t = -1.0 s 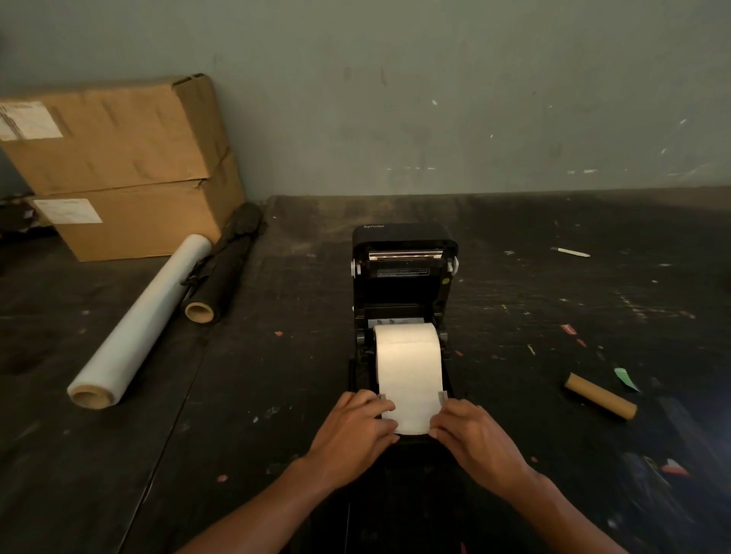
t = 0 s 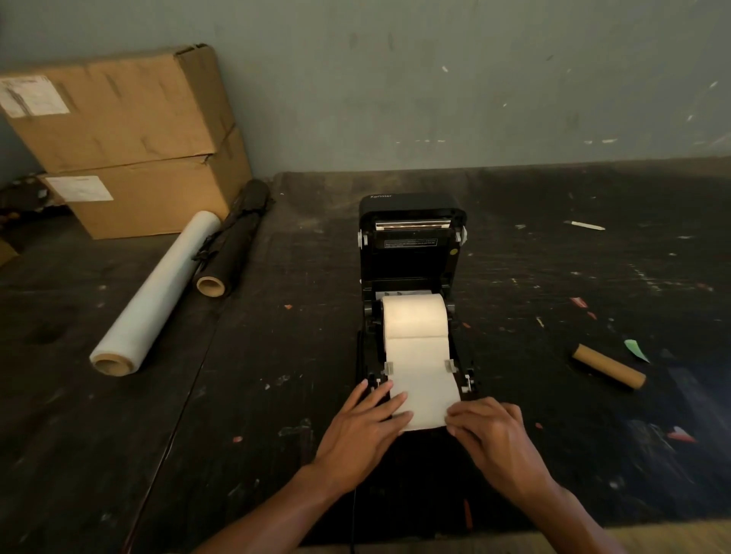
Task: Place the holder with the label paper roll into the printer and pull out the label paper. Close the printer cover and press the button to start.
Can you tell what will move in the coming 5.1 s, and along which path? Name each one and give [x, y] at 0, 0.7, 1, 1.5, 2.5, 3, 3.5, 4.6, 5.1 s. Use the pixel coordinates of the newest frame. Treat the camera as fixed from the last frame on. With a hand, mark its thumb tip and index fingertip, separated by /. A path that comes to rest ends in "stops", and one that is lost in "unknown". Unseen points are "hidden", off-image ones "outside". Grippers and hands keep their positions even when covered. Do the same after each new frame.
white label paper roll: [418, 361] [420, 381] [419, 381] [421, 383] [433, 438] stops
black label printer cover: [411, 240] [411, 240] [411, 240] [411, 240] [414, 235] [419, 241] [421, 310] [420, 334] [419, 334]
left hand: [398, 434]/[407, 426] [388, 476]/[402, 463] [389, 479]/[402, 465] [392, 478]/[403, 465] [392, 212]/[365, 189] [374, 236]/[366, 221] [379, 344]/[361, 313] [378, 318]/[360, 316] [380, 319]/[360, 315]
right hand: [451, 428]/[436, 419] [449, 469]/[433, 462] [450, 471]/[432, 463] [452, 473]/[435, 467] [446, 214]/[461, 189] [471, 226]/[474, 225] [484, 324]/[485, 316] [472, 325]/[478, 313] [473, 327]/[479, 314]

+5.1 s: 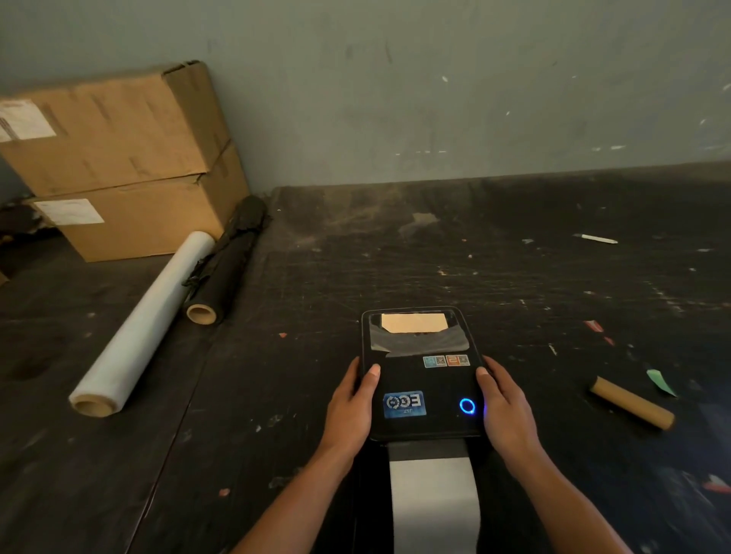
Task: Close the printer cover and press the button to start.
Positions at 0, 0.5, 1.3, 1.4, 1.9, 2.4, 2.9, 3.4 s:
left hand: [377, 361]/[356, 352] [377, 361]/[357, 353] [376, 362]/[358, 353] [376, 362]/[358, 353] [375, 361]/[357, 354] [376, 363]/[358, 354] [374, 363]/[357, 358] [386, 367]/[374, 375]
right hand: [480, 368]/[487, 350] [480, 368]/[486, 352] [481, 368]/[486, 353] [481, 368]/[486, 352] [482, 368]/[487, 353] [480, 368]/[486, 352] [480, 368]/[486, 359] [474, 373]/[479, 369]

